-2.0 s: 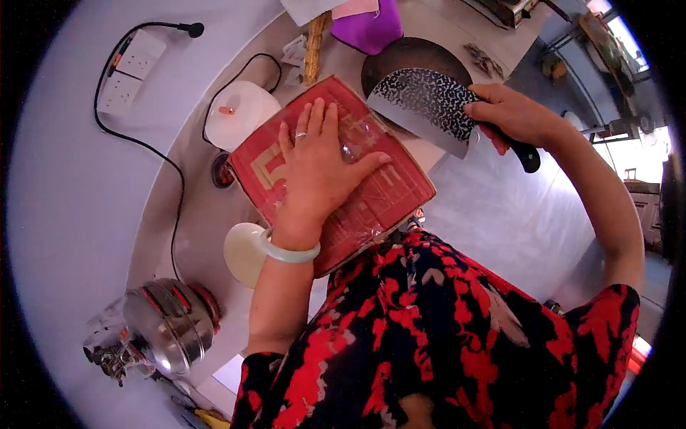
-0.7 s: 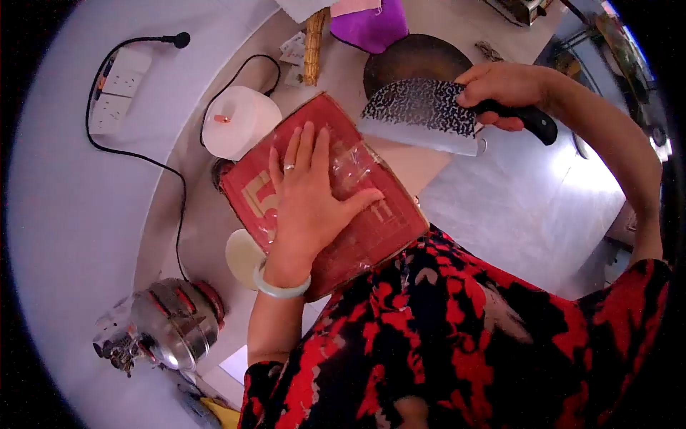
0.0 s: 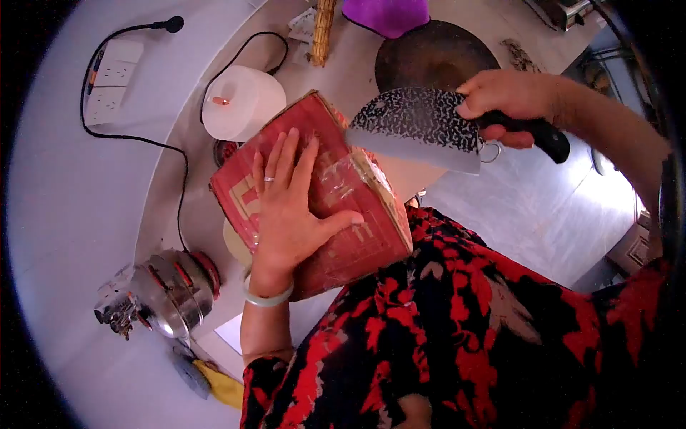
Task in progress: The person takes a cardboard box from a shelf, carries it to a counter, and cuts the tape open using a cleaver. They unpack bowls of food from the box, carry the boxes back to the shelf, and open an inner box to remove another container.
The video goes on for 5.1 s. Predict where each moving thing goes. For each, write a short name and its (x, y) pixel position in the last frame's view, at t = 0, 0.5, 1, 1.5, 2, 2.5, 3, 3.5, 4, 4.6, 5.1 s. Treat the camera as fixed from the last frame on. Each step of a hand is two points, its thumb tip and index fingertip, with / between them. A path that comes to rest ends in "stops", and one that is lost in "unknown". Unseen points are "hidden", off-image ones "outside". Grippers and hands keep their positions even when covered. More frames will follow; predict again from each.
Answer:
red and brown cardboard box: (316, 195) (329, 198) (331, 197) (321, 196) (313, 193) (324, 199) (320, 197) (299, 194) (295, 221) (304, 201) (332, 188)
patterned cleaver with black handle: (431, 127) (428, 141) (424, 143) (412, 139) (406, 135) (415, 144) (436, 163) (469, 187) (449, 145) (437, 110) (471, 93)
left hand: (356, 211)/(312, 141) (314, 141)/(333, 115) (317, 127)/(327, 116) (301, 129)/(310, 122) (296, 122)/(311, 111) (312, 118)/(317, 114) (300, 112)/(308, 102) (202, 182)/(190, 165) (262, 283)/(250, 254) (305, 278)/(270, 235) (358, 285)/(321, 242)
right hand: (464, 116)/(494, 129) (463, 136)/(475, 150) (460, 144)/(464, 154) (453, 140)/(460, 153) (450, 137)/(457, 149) (459, 149)/(463, 160) (478, 173)/(478, 182) (499, 201)/(491, 203) (470, 186)/(473, 186) (450, 160)/(462, 129) (487, 137)/(492, 120)

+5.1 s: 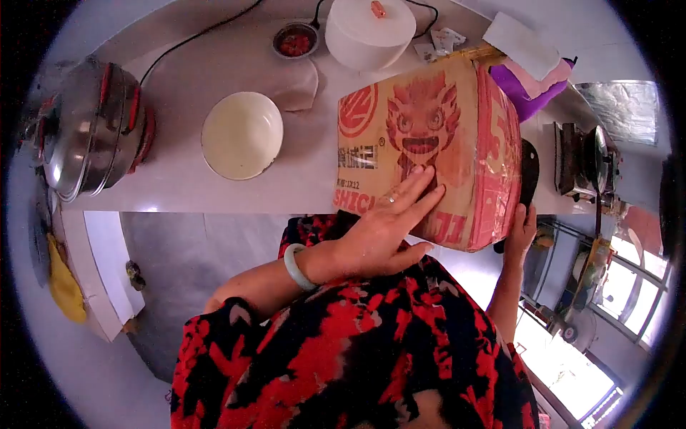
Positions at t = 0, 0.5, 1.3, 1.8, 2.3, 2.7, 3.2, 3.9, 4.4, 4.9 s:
red and brown cardboard box: (431, 153) (432, 156) (439, 161) (439, 158) (447, 154) (474, 156) (461, 157) (442, 156) (454, 160) (446, 152)
patterned cleaver with black handle: (528, 177) (528, 178) (532, 179) (527, 185) (527, 183) (526, 176) (521, 177) (518, 172) (512, 167) (520, 166)
left hand: (427, 244)/(440, 185) (430, 252)/(451, 200) (437, 239)/(445, 191) (435, 233)/(421, 167) (436, 234)/(424, 166) (461, 230)/(450, 150) (448, 214)/(432, 124) (394, 118)/(366, 90) (398, 88)/(385, 86) (386, 84)/(385, 85)
right hand: (523, 205)/(523, 199) (524, 205)/(522, 201) (525, 205)/(516, 207) (521, 204)/(514, 205) (522, 204)/(516, 204) (522, 203)/(520, 202) (514, 203)/(515, 199) (508, 200)/(512, 192) (507, 200)/(511, 192) (516, 207)/(527, 201)

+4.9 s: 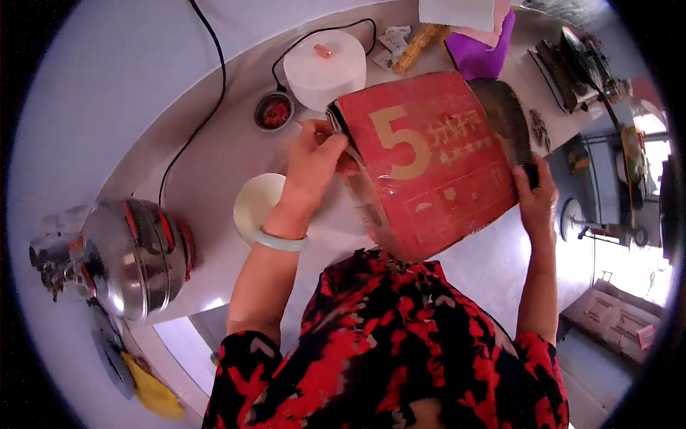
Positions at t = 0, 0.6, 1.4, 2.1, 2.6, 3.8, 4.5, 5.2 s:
red and brown cardboard box: (423, 163) (386, 170) (380, 177) (385, 178) (410, 168) (439, 188) (440, 182) (452, 174)
patterned cleaver with black handle: (506, 127) (395, 168) (319, 186) (366, 275) (414, 281) (495, 231) (510, 200) (496, 221)
left hand: (340, 135)/(342, 134) (342, 144)/(352, 144) (344, 140)/(348, 149) (339, 143)/(336, 144) (346, 142)/(346, 131) (366, 171)/(363, 175) (380, 165)/(389, 163) (397, 194)/(403, 166)
right hand: (519, 169)/(529, 155) (452, 229)/(440, 149) (344, 229)/(324, 151) (383, 348)/(391, 262) (422, 357)/(441, 300) (449, 286)/(493, 258) (448, 247)/(496, 226) (458, 245)/(499, 216)

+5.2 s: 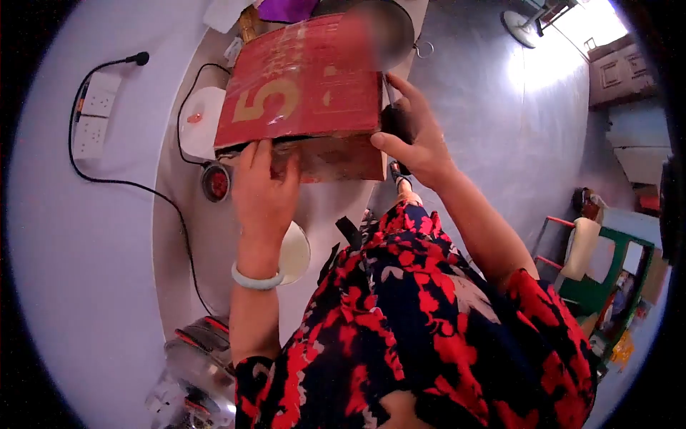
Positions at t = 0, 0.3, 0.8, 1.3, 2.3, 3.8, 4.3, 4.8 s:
red and brown cardboard box: (305, 99) (321, 84) (321, 95) (313, 111) (282, 111) (273, 155) (272, 154) (268, 169)
patterned cleaver with black handle: (387, 86) (388, 80) (402, 84) (419, 125) (428, 112) (336, 99) (305, 143) hidden
left hand: (291, 156)/(270, 136) (306, 157)/(284, 140) (264, 140)/(255, 163) (260, 151)/(252, 173) (260, 164)/(243, 164) (293, 209)/(255, 211) stops
right hand: (376, 138)/(390, 78) (387, 128)/(391, 79) (393, 130)/(403, 94) (417, 156)/(420, 143) (447, 175)/(442, 158) (350, 78)/(337, 74) (325, 86)/(315, 80) unknown

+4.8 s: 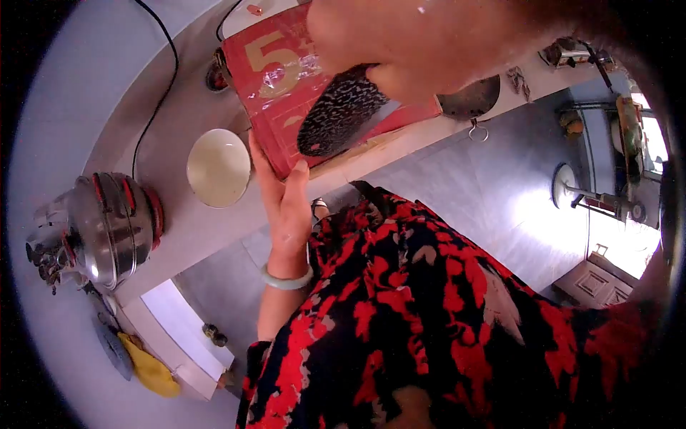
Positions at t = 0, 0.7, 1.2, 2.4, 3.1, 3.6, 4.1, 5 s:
red and brown cardboard box: (305, 99) (319, 87) (332, 85) (341, 86) (311, 90) (358, 103) (367, 129) (369, 112)
patterned cleaver with black handle: hidden hidden hidden (455, 133) (418, 130) (489, 118) (488, 66) (465, 60)
left hand: (300, 162)/(256, 130) (309, 158)/(264, 124) (307, 158)/(262, 126) (234, 56)/(253, 54) (249, 36)/(262, 38) (248, 75)/(275, 72) (300, 171)/(300, 153) (277, 122)/(271, 117)

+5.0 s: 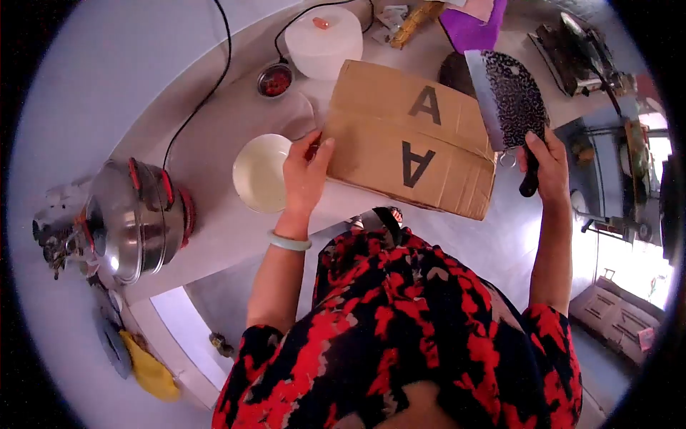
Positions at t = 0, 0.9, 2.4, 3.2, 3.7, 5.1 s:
red and brown cardboard box: (413, 139) (450, 141) (446, 149) (444, 150) (443, 146) (425, 142)
patterned cleaver with black handle: (509, 102) (522, 189) (523, 180) (531, 186) (535, 184) (476, 185)
left hand: (327, 143)/(318, 136) (401, 152)/(395, 121) (457, 191)/(462, 163) (455, 190)/(460, 165) (455, 191)/(460, 167) (356, 157)/(348, 139)
right hand: (529, 133)/(525, 141) (533, 211)/(526, 219) (537, 192)/(536, 208) (548, 197)/(548, 208) (552, 195)/(555, 206) (489, 203)/(482, 210)

